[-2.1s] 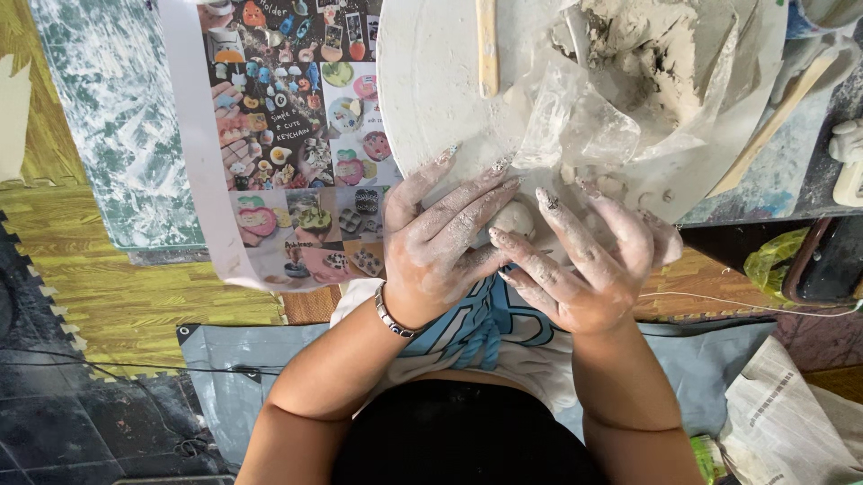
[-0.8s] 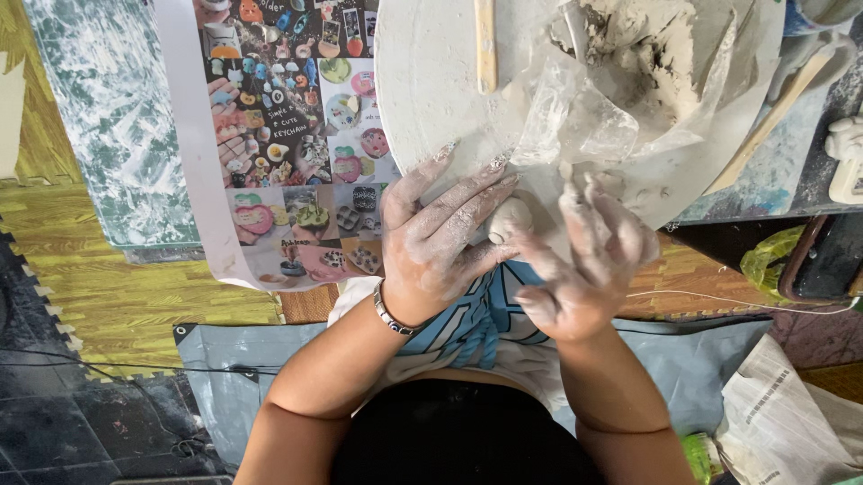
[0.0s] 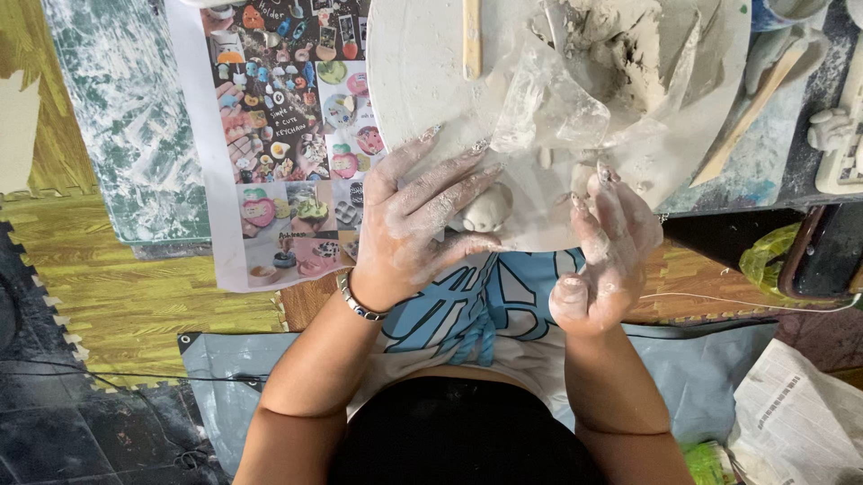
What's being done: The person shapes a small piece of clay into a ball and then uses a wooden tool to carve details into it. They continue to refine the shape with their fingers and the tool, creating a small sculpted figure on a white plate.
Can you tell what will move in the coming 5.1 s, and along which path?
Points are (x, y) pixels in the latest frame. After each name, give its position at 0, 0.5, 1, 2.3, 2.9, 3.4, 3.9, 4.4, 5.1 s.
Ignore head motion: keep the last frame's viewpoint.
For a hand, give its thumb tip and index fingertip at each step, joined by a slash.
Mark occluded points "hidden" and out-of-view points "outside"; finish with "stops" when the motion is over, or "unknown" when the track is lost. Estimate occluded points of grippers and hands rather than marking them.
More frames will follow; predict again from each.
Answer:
left hand: (497, 252)/(487, 174) (493, 252)/(482, 170) (470, 233)/(469, 159) (549, 252)/(552, 225) (563, 271)/(570, 262) (582, 267)/(583, 255) (586, 262)/(589, 246) (526, 260)/(531, 292) (542, 284)/(553, 273)
right hand: (573, 276)/(580, 199) (590, 264)/(601, 194) (637, 234)/(669, 185) (580, 256)/(608, 251) (565, 301)/(591, 258) (585, 266)/(587, 254) (619, 265)/(597, 252) (694, 241)/(672, 220) (560, 329)/(573, 255)

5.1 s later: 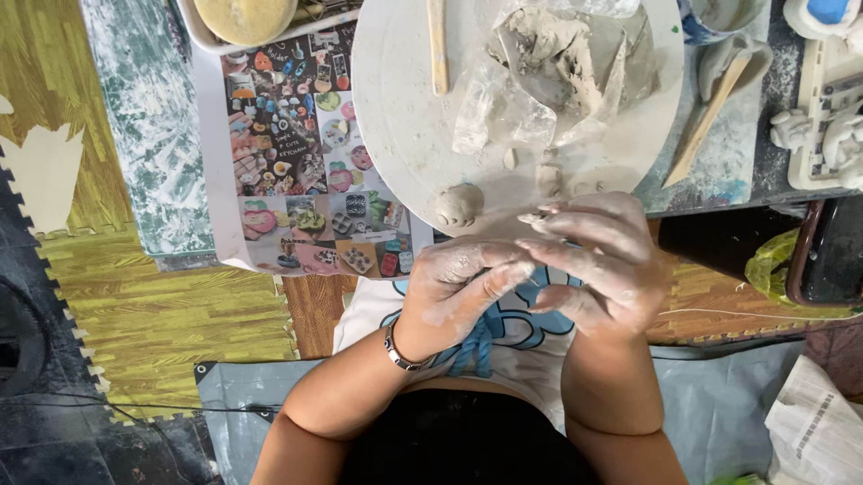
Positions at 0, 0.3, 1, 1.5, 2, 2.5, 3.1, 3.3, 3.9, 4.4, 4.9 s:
left hand: (518, 274)/(528, 265) (521, 294)/(519, 278) (536, 279)/(526, 266) (478, 243)/(506, 261) (455, 255)/(482, 267) (442, 259)/(475, 270) (486, 289)/(520, 276) (501, 313)/(525, 296) (512, 290)/(530, 283) (500, 274)/(511, 270) (503, 273)/(514, 268)
right hand: (532, 310)/(540, 244) (541, 320)/(506, 277) (562, 268)/(530, 269) (669, 231)/(620, 276) (562, 243)/(564, 226) (530, 292)/(559, 278) (516, 329)/(538, 300) (512, 317)/(531, 284) (514, 300)/(532, 273) (509, 288)/(532, 250) (518, 274)/(532, 255)

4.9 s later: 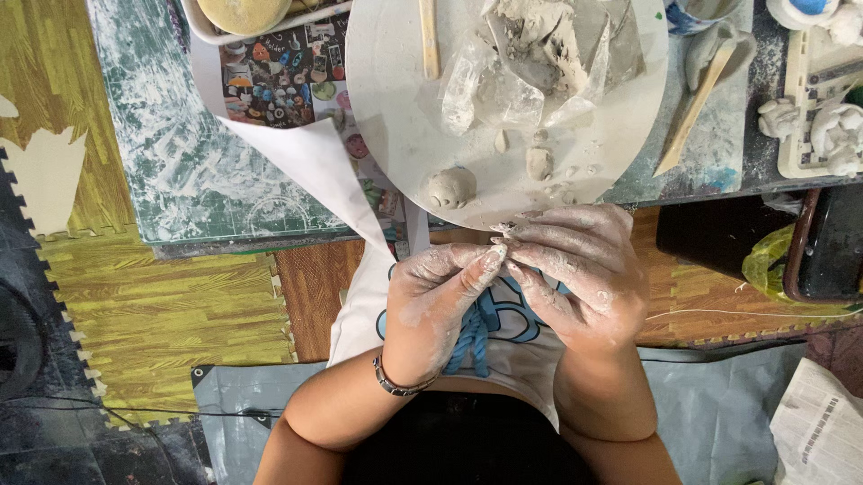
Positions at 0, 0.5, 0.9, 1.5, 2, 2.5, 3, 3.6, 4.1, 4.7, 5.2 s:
printed photo collage sheet: (305, 128) (305, 128) (305, 128) (305, 128) (305, 128) (305, 128) (305, 128) (305, 128) (305, 128) (305, 128) (261, 155)
left hand: (490, 264)/(501, 260) (502, 266)/(505, 253) (495, 265)/(504, 253) (427, 253)/(448, 289) (468, 269)/(477, 257) (470, 263)/(488, 254) (503, 258)/(513, 236) (514, 303)/(509, 286) (514, 339)/(511, 318) (366, 248)/(443, 262) (250, 260)/(332, 222)
right hand: (503, 263)/(516, 243) (504, 263)/(524, 245) (512, 262)/(523, 247) (558, 178)/(545, 172) (543, 182)/(541, 155) (538, 183)/(568, 160) (554, 187)/(574, 158) (546, 312)/(492, 283) (517, 340)/(501, 333) (642, 212)/(585, 243) (546, 217)/(546, 197)

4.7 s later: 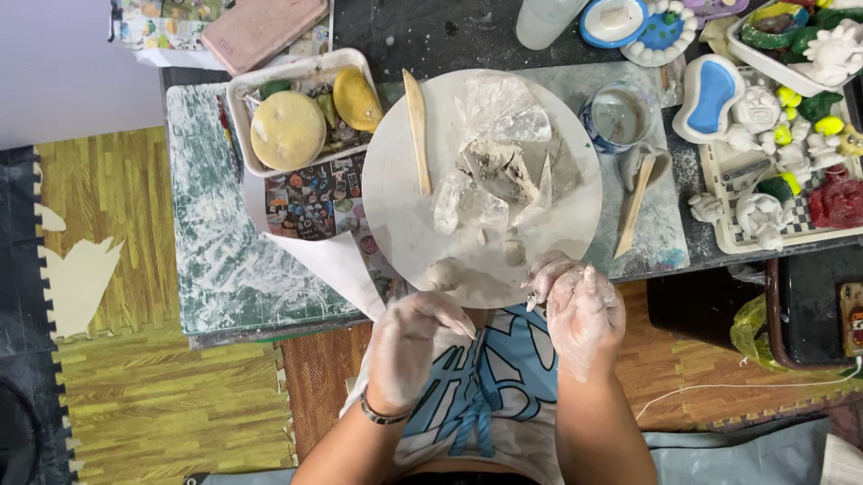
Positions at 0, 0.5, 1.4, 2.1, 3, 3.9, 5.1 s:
left hand: (388, 312)/(447, 324) (299, 323)/(360, 295) (404, 275)/(442, 274) (348, 321)/(389, 309) (466, 310)/(437, 253) (457, 303)/(448, 255) (469, 325)/(429, 262)
right hand: (595, 276)/(559, 305) (526, 285)/(524, 270) (556, 287)/(546, 278) (533, 290)/(542, 277) (530, 283)/(544, 273) (507, 300)/(520, 277) outside

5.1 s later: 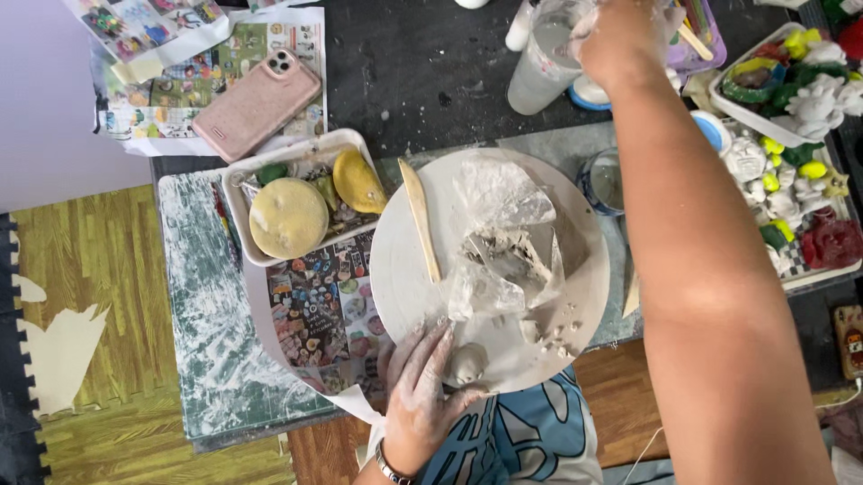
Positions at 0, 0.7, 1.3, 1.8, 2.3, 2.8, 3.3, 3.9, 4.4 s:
left hand: (487, 394)/(444, 333) (484, 388)/(449, 325) (490, 390)/(460, 327) (484, 417)/(439, 327) (475, 393)/(451, 336) (480, 394)/(454, 335) (486, 391)/(460, 333) (488, 392)/(461, 330) (484, 397)/(480, 350)
right hand: (575, 47)/(589, 24) (613, 7)/outside unknown

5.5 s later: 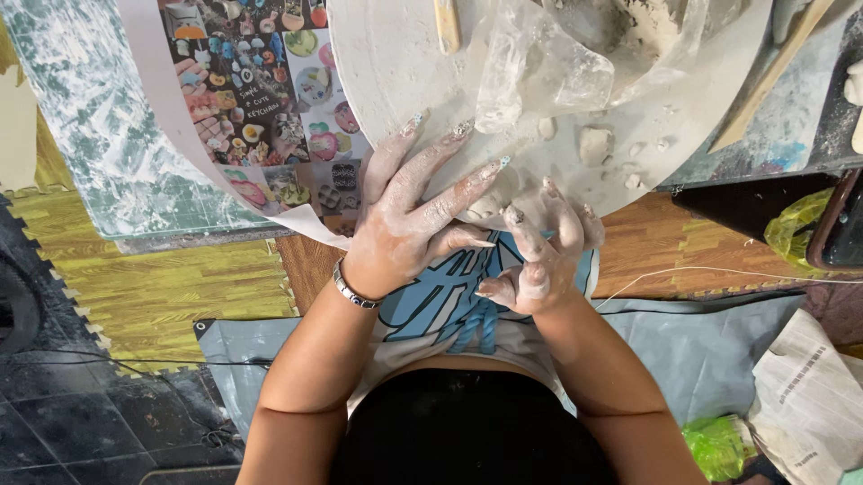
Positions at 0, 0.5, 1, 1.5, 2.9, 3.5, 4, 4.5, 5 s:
small grey clay ball figure: (494, 194) (490, 195) (492, 195) (490, 194) (490, 195) (480, 174) stops
left hand: (490, 244)/(491, 176) (489, 246)/(487, 176) (482, 260)/(487, 175) (459, 270)/(481, 167) (477, 256)/(481, 166) (476, 201)/(469, 129) (477, 212)/(468, 122) (468, 219)/(472, 132) (473, 213)/(471, 130)
right hand: (481, 289)/(534, 253) (478, 281)/(528, 254) (470, 296)/(519, 272) (483, 292)/(523, 255) (489, 281)/(554, 237) (512, 254)/(580, 177) (453, 277)/(522, 174) (458, 283)/(535, 230) (465, 277)/(536, 229)

